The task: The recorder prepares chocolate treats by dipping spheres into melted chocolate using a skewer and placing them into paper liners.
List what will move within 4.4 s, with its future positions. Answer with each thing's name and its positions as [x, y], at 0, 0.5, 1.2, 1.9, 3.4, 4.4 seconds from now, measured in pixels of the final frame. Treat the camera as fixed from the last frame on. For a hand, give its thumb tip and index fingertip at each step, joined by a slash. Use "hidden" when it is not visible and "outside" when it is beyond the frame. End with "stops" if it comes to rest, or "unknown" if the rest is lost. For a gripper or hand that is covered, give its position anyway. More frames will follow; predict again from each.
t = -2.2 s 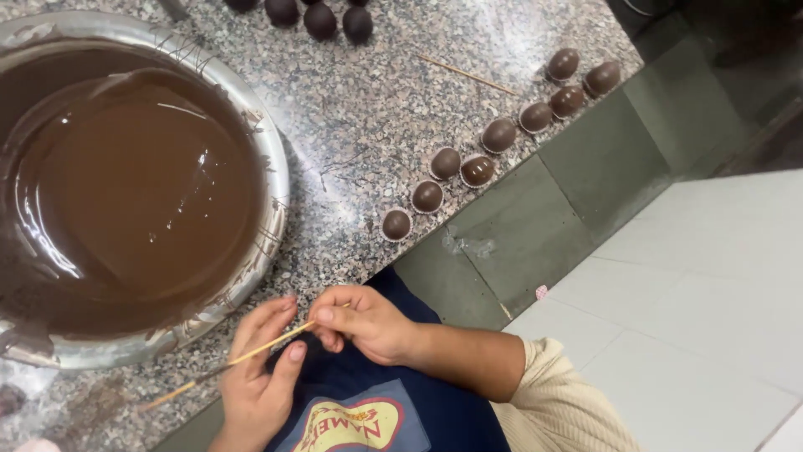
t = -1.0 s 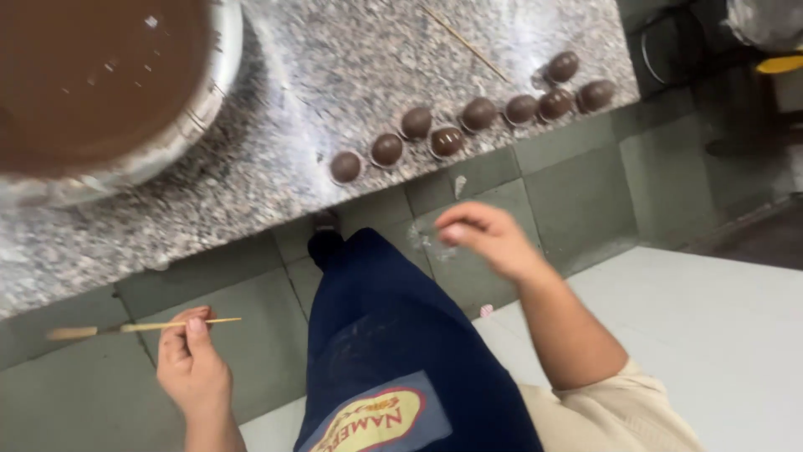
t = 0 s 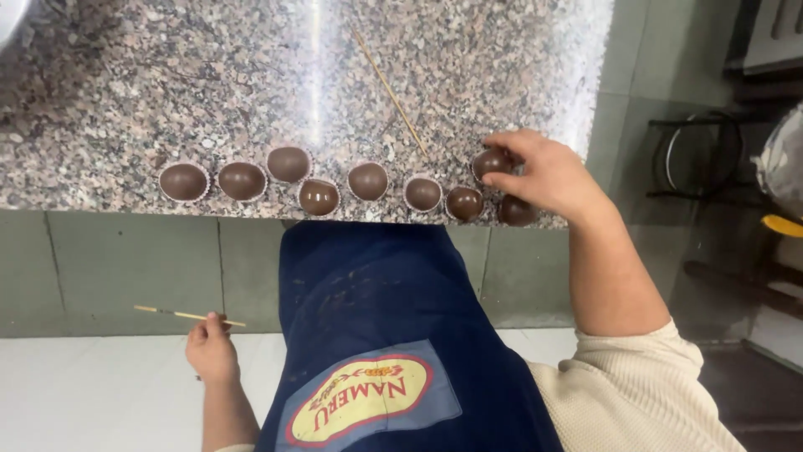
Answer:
chocolate-stained wooden skewer: [189, 315] [207, 324] [205, 322] [207, 307] [220, 281] [235, 289]
chocolate ball in paper liner: [492, 163] [490, 169] [505, 120] stops
chocolate ball in paper liner: [516, 210] [516, 210] [516, 210] [516, 210] [516, 210] [635, 152]
left hand: [212, 314]/[222, 321] [229, 322]/[240, 326] [223, 318]/[235, 325] [227, 307]/[237, 314] [242, 285]/[249, 294] [252, 293]/[256, 301]
right hand: [487, 180]/[489, 138] [481, 188]/[485, 150] [560, 99]/[565, 84] [507, 163]/[538, 105] [633, 94]/[700, 58] [554, 162]/[609, 137]

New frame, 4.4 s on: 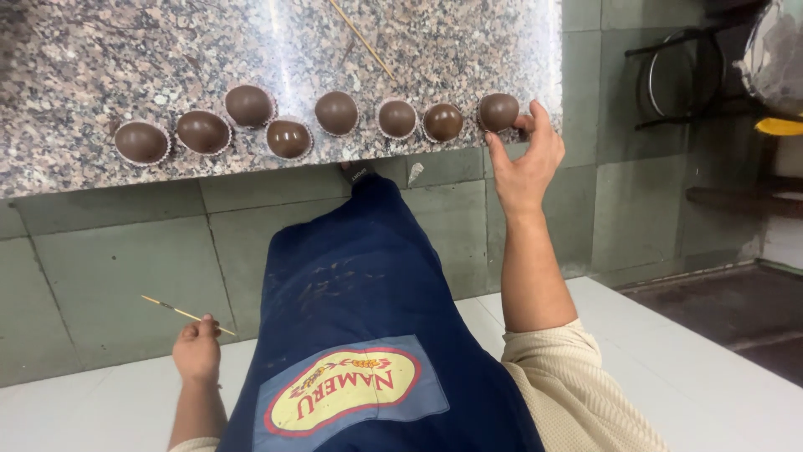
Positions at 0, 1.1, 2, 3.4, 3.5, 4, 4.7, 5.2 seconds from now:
chocolate-stained wooden skewer: [188, 315] [215, 362] [174, 318] [170, 319] [169, 320] [188, 344] [178, 325] [180, 311]
chocolate ball in paper liner: [498, 112] outside hidden hidden hidden outside stops
glossy chocolate ball in paper liner: [442, 122] [442, 122] [442, 122] outside outside outside hidden hidden
chocolate ball in paper liner: [397, 118] [397, 118] [397, 118] [397, 118] [397, 118] [397, 118] [397, 118] [378, 85]
left hand: [207, 317]/[214, 325] [222, 350]/[231, 356] [194, 318]/[203, 326] [191, 317]/[202, 324] [191, 318]/[202, 325] [202, 336]/[214, 344] [205, 321]/[216, 328] [198, 310]/[208, 318]
right hand: [487, 138]/[534, 104] outside [451, 146]/[480, 87] [431, 31]/outside [429, 18]/outside outside [407, 19]/outside [382, 122]/[407, 61]

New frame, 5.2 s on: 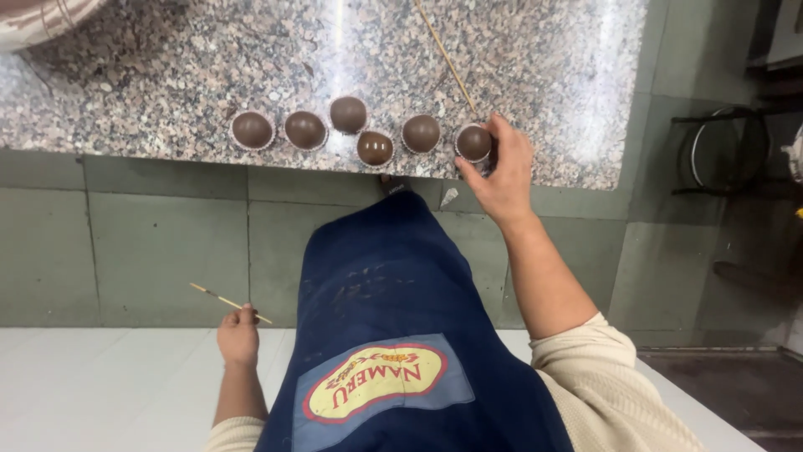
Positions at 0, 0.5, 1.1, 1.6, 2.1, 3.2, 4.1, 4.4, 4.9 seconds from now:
chocolate-stained wooden skewer: [231, 303] [224, 302] [242, 312] [219, 309] [221, 301] [203, 292] [152, 285] [154, 273] [157, 282]
chocolate ball in paper liner: [473, 143] outside outside stops
chocolate ball in paper liner: [420, 133] [420, 133] [420, 133] [352, 114] [425, 108] outside stops
chocolate ball in paper liner: [252, 129] [252, 129] [252, 129] [252, 129] [252, 129] [252, 129] [235, 129] [496, 81] outside
left hand: [248, 305]/[254, 313] [245, 305]/[252, 314] [263, 314]/[272, 323] [234, 309]/[244, 318] [234, 301]/[244, 310] [212, 291]/[221, 300] [169, 285]/[179, 295] [171, 275]/[181, 284] [177, 283]/[188, 292]
right hand: [457, 165]/[495, 117] outside [455, 26]/outside [344, 159]/[350, 83] [409, 134]/[425, 84] [395, 31]/outside [199, 146]/[157, 98] [456, 91]/[483, 44] outside

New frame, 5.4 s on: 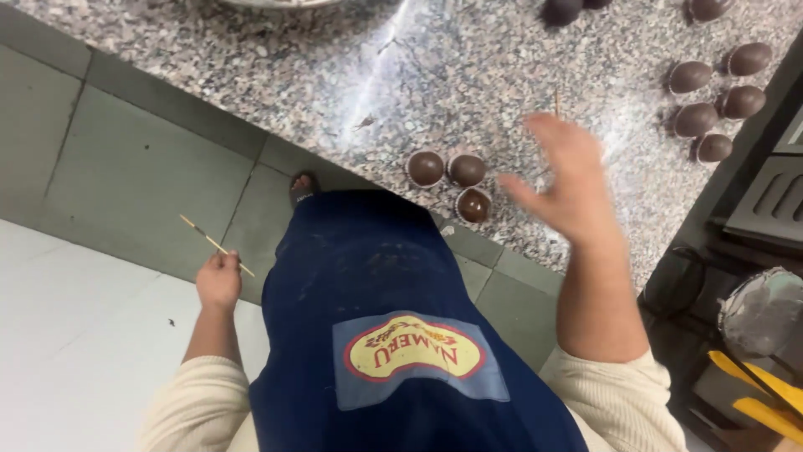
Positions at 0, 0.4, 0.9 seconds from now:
chocolate ball in paper liner: [425, 168] [431, 175] [473, 175]
right hand: [512, 177]/[536, 126] [438, 197]/[417, 159] [473, 194]/[462, 154]

